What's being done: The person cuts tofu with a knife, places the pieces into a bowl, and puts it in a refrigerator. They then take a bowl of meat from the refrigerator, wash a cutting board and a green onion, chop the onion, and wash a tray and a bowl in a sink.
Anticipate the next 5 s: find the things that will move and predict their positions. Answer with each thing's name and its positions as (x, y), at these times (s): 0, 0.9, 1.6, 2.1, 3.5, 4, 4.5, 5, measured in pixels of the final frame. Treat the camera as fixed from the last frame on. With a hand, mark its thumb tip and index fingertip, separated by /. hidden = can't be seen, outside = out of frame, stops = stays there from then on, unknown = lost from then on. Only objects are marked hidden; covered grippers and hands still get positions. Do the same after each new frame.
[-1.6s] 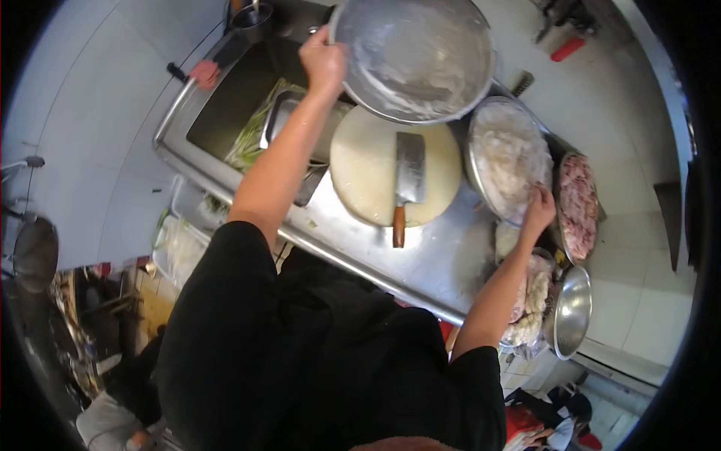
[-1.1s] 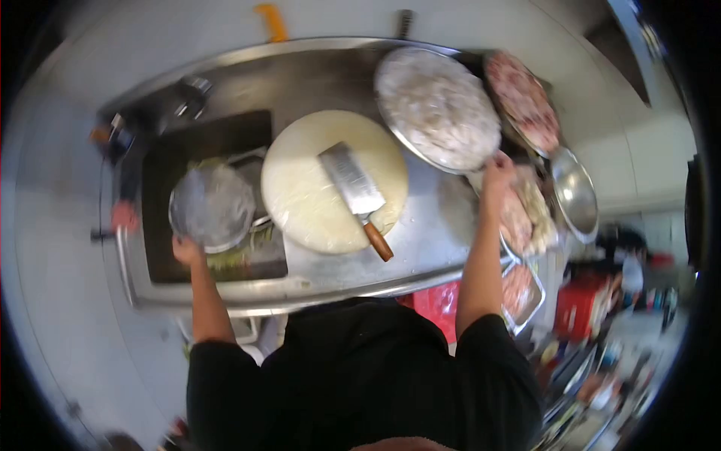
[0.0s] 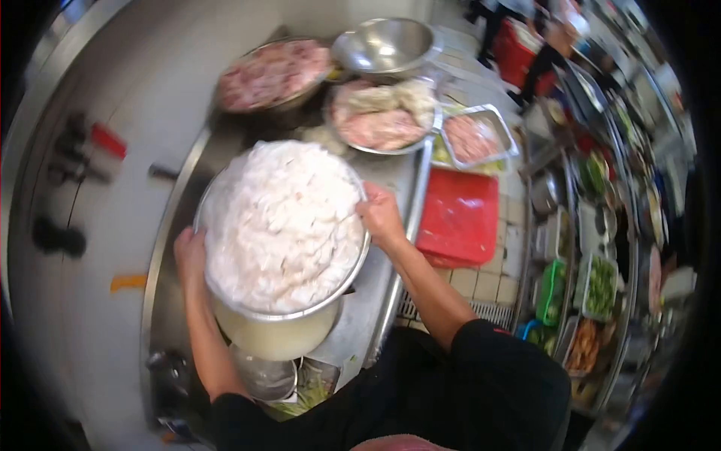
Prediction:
steel bowl of white marinated slices: (283, 228) (579, 258) (591, 213) (585, 218) (596, 224) (604, 220) hidden hidden
left hand: (201, 228)/(202, 236) (533, 224)/(526, 229) (573, 195)/(571, 196) (574, 206)/(572, 208) (590, 237)/(587, 239) (533, 228)/(528, 229) (475, 341)/(472, 348) (401, 409)/(399, 406)
right hand: (354, 210)/(342, 189) (607, 264)/(608, 251) (601, 238)/(600, 234) (597, 244)/(597, 241) (609, 243)/(610, 243) (594, 204)/(593, 202) (542, 208)/(539, 204) (444, 301)/(435, 295)

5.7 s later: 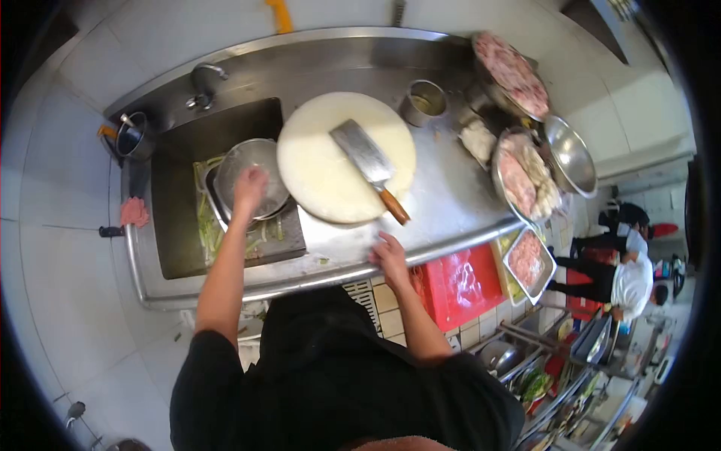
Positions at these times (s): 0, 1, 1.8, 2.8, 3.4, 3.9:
empty round steel bowl: (252, 178) (252, 178) (252, 178) (238, 207) (239, 155) (239, 155)
rectangular steel tray: (234, 196) (234, 196) (228, 197) (148, 176) (238, 185) (245, 190)
chrome faucet: (204, 82) (210, 88) hidden (184, 102) stops
left hand: (263, 172)/(260, 168) (196, 100)/(189, 101) (208, 189)/(198, 190) (126, 220)/(118, 191) (220, 217)/(215, 217) (219, 215)/(215, 220)
right hand: (375, 245)/(378, 234) (300, 228)/(303, 226) (303, 171)/(304, 165) (262, 227)/(261, 230) (235, 158)/(234, 159) (198, 144)/(198, 151)

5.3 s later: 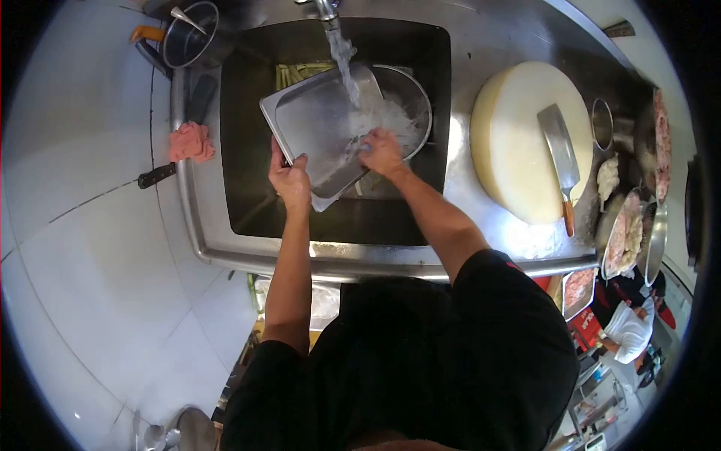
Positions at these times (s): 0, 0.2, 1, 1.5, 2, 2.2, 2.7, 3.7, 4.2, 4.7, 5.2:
rectangular steel tray: (324, 132) (327, 125) (336, 149) (347, 142) (340, 141) (338, 134) (312, 122) (353, 105) (344, 120) (330, 132) (328, 136)
blue sponge: (364, 147) (320, 169) (360, 117) (308, 134) (374, 130) (328, 153) (365, 139) (397, 50) (384, 58) (343, 72) (344, 83)
left hand: (304, 155)/(279, 135) (305, 154)/(282, 129) (325, 182)/(313, 168) (332, 178)/(322, 166) (317, 156)/(312, 150) (316, 150)/(305, 139) (320, 106)/(284, 106) (327, 94)/(325, 130) (303, 128)/(297, 164) (296, 92)/(307, 110) (292, 114)/(306, 140)
right hand: (365, 153)/(364, 146) (319, 186)/(317, 175) (365, 118)/(365, 105) (306, 144)/(308, 128) (370, 142)/(374, 127) (331, 155)/(330, 145) (378, 159)/(371, 133) (381, 60)/(385, 48) (378, 60)/(380, 54) (339, 89)/(332, 66) (341, 91)/(337, 60)

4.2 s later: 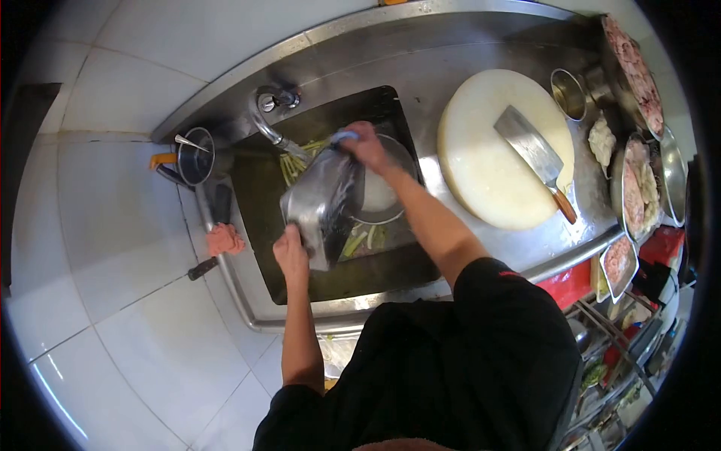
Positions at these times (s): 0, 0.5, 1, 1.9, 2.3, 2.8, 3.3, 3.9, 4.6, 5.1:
rectangular steel tray: (322, 205) (319, 214) (313, 221) (312, 221) (317, 225) (311, 228) (317, 197) (346, 161) (299, 202) (356, 208)
blue sponge: (344, 138) (305, 174) (315, 174) (287, 191) (292, 164) (346, 167) (435, 217) (476, 241) stops
left hand: (292, 221)/(298, 247) (282, 193)/(299, 201) (282, 213)/(299, 228) (267, 230)/(277, 223) (272, 243)/(279, 232) (256, 270)/(267, 254) (254, 227)/(270, 214) (247, 174)/(280, 156) (239, 249)/(227, 221) (318, 238)/(322, 231)
right hand: (343, 139)/(344, 132) (307, 187)/(298, 169) (317, 180)/(306, 156) (282, 204)/(282, 179) (287, 175)/(295, 165) (343, 167)/(347, 166) (427, 231)/(432, 215) (455, 155)/(428, 167) (361, 186)/(351, 161) (386, 200)/(388, 199)

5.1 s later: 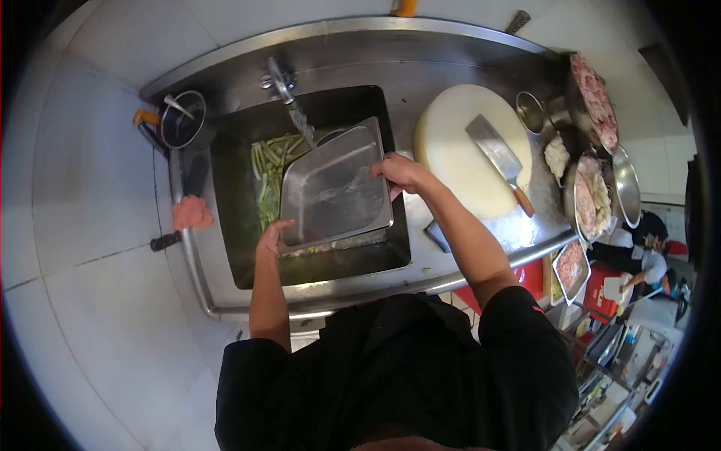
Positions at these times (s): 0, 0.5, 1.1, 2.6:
rectangular steel tray: (335, 189) (349, 192) (375, 203) hidden
chrome faucet: (278, 80) (306, 74) (319, 49) hidden
left hand: (289, 220)/(292, 216) (310, 63)/(314, 61) (327, 139)/(319, 112) (307, 273)/(304, 269)
right hand: (373, 175)/(371, 177) (402, 210)/(395, 194) (426, 226)/(424, 195) unknown

